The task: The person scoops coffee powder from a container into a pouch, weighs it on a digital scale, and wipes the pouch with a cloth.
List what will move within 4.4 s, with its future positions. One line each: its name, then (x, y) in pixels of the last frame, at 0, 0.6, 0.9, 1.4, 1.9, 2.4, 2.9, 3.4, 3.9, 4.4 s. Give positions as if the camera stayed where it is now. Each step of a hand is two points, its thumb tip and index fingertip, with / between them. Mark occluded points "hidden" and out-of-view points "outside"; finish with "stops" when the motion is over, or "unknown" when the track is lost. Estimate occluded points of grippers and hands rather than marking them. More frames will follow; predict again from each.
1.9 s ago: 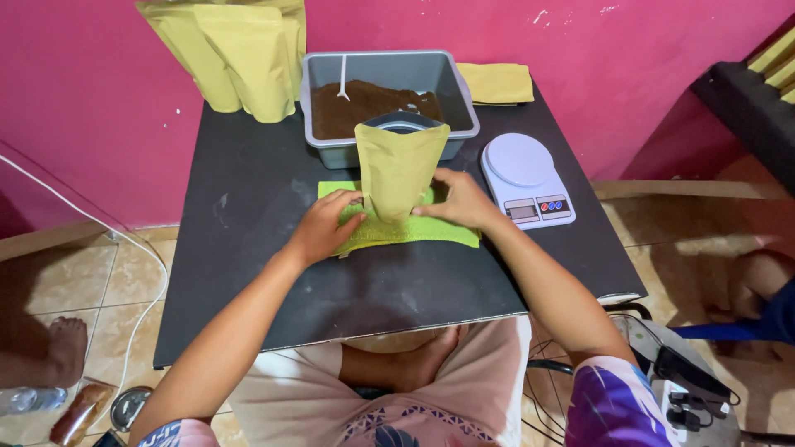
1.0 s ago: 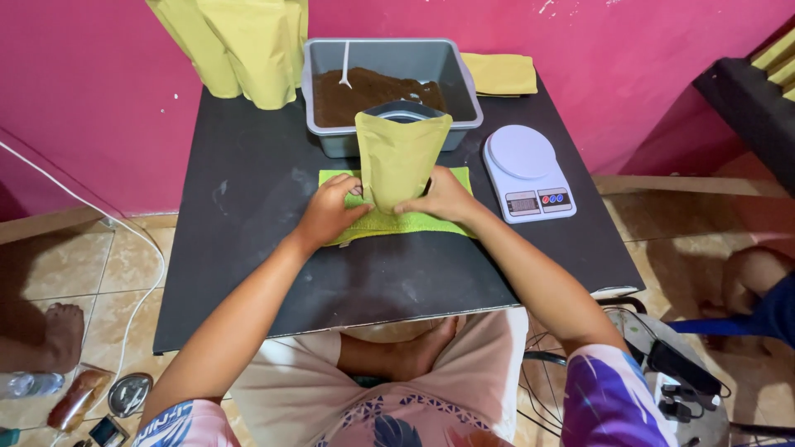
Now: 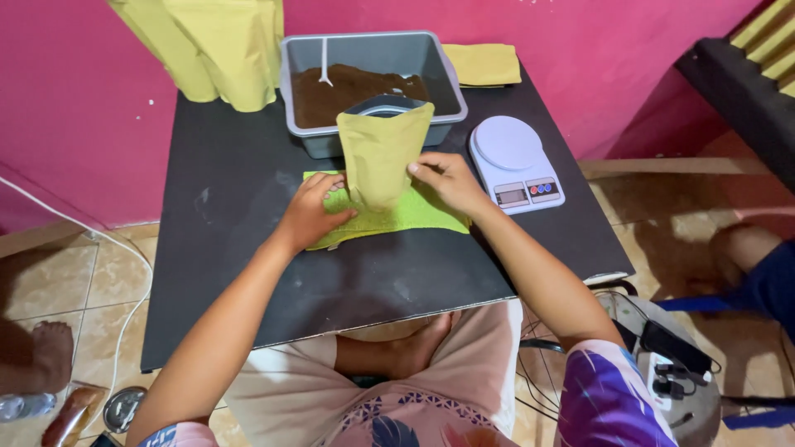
open yellow stand-up pouch: (380, 151) (568, 83) (547, 92) (533, 91) stops
right hand: (411, 169)/(406, 168) (578, 97)/(571, 89) (562, 108)/(557, 104) (565, 112)/(556, 100) (570, 148)/(565, 152) (570, 148)/(564, 150) (570, 149)/(565, 151) (573, 151)/(567, 152) (572, 150)/(567, 150) (584, 144)/(584, 132)

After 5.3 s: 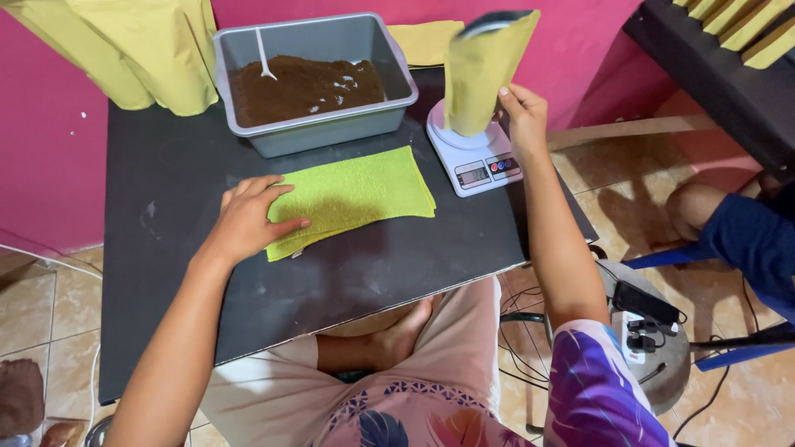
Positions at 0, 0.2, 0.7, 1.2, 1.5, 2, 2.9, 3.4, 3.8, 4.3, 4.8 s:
open yellow stand-up pouch: (482, 72) (435, 84) (331, 150) (347, 100) (340, 154) (341, 149) (339, 130) (328, 137) (330, 148) (341, 154) (338, 76)
left hand: (307, 224)/(292, 192) (307, 223)/(295, 188) (316, 219)/(299, 189) (319, 229)/(298, 171) (318, 224)/(291, 165) (304, 199)/(300, 186) (293, 183)/(292, 181) (289, 182)/(286, 160) (299, 200)/(290, 177) (323, 214)/(316, 187) (315, 171)/(299, 128)
right hand: (501, 88)/(493, 84) (458, 102)/(452, 98) (349, 194)/(341, 160) (335, 178)/(329, 129) (341, 207)/(335, 170) (363, 193)/(354, 166) (357, 168)/(357, 167) (359, 181)/(353, 157) (358, 195)/(355, 185) (360, 207)/(358, 183) (352, 164)/(350, 130)

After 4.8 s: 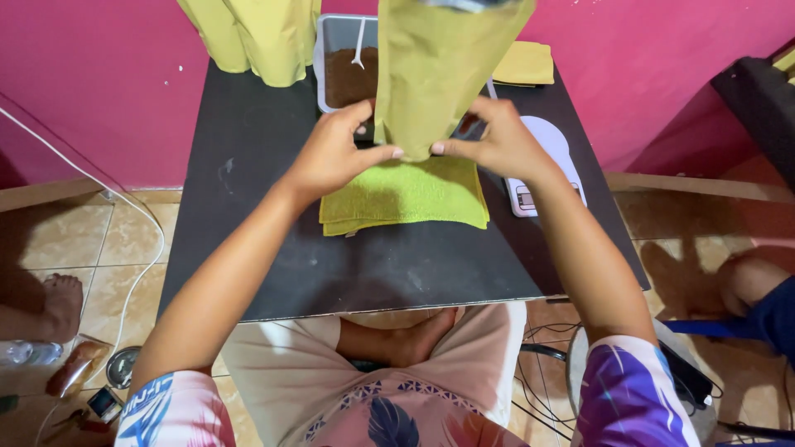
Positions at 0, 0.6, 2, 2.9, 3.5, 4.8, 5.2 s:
open yellow stand-up pouch: (435, 72) (408, 146) (409, 151) (442, 68) (411, 144) (424, 128) (427, 89)
left hand: (402, 158)/(396, 114) (388, 205)/(372, 181) (370, 185)/(368, 181) (408, 165)/(394, 126) (391, 202)/(381, 172) (406, 181)/(395, 149) (408, 160)/(394, 125)
right hand: (435, 157)/(441, 125) (421, 201)/(423, 173) (429, 185)/(427, 184) (433, 166)/(440, 118) (419, 204)/(421, 169) (419, 181)/(427, 149) (431, 163)/(442, 114)

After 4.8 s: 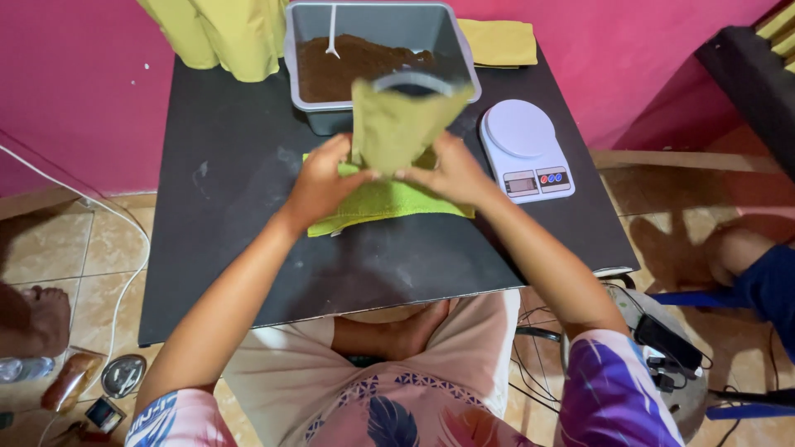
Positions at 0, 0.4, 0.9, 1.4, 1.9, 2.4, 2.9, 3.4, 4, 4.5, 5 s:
open yellow stand-up pouch: (400, 124) (397, 85) (389, 138) (392, 145) (391, 141) (397, 133) (402, 117) (385, 144) stops
left hand: (384, 180)/(372, 148) (382, 159)/(366, 124) (384, 198)/(370, 161) (376, 204)/(366, 169) (374, 203)/(364, 175) (380, 197)/(373, 160) (383, 180)/(370, 132) (373, 198)/(359, 171) (367, 194)/(346, 165) (368, 197)/(346, 159) (365, 195)/(349, 155)
right hand: (398, 179)/(404, 145) (408, 160)/(415, 109) (396, 199)/(400, 155) (394, 204)/(397, 170) (393, 207)/(396, 171) (394, 192)/(395, 159) (408, 178)/(409, 140) (392, 200)/(397, 162) (398, 196)/(404, 160) stops

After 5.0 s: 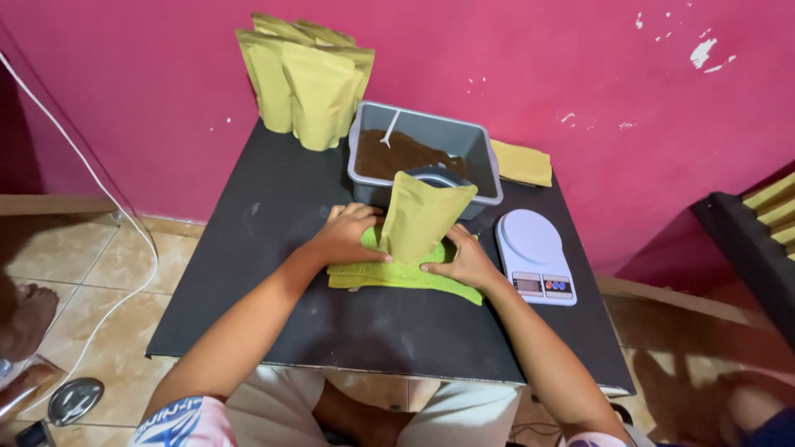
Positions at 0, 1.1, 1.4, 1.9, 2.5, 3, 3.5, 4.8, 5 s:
left hand: (392, 258)/(384, 221) (390, 256)/(380, 218) (286, 200)/(270, 174) (252, 195)/(233, 211) (254, 195)/(232, 209) (237, 187)/(221, 203) (61, 229)/(21, 223) unknown

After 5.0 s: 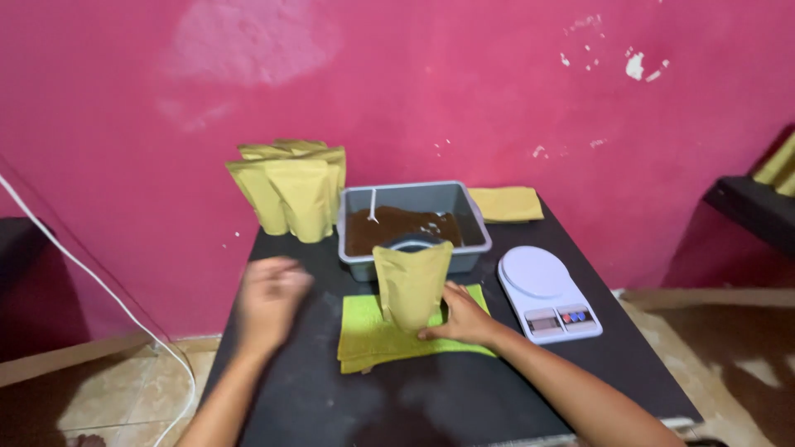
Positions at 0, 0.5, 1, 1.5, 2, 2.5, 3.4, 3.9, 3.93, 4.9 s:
open yellow stand-up pouch: (412, 284) (416, 275) (428, 236) (419, 276) (416, 270) (439, 235) (422, 273) (406, 275) (408, 275) (429, 248)
left hand: (290, 284)/(275, 268) (414, 340)/(384, 264) (403, 336)/(379, 266) (407, 326)/(398, 295) (406, 333)/(399, 293) (407, 336)/(390, 273) (411, 330)/(385, 279) (419, 339)/(388, 277) (418, 338)/(389, 276) (406, 348)/(397, 293)
right hand: (418, 341)/(424, 298) (419, 324)/(420, 293) (419, 295)/(422, 259) (422, 333)/(421, 297) (422, 319)/(426, 284) (426, 299)/(431, 266) (425, 329)/(434, 297) (428, 324)/(422, 294) (426, 322)/(424, 294) (429, 301)/(432, 275)

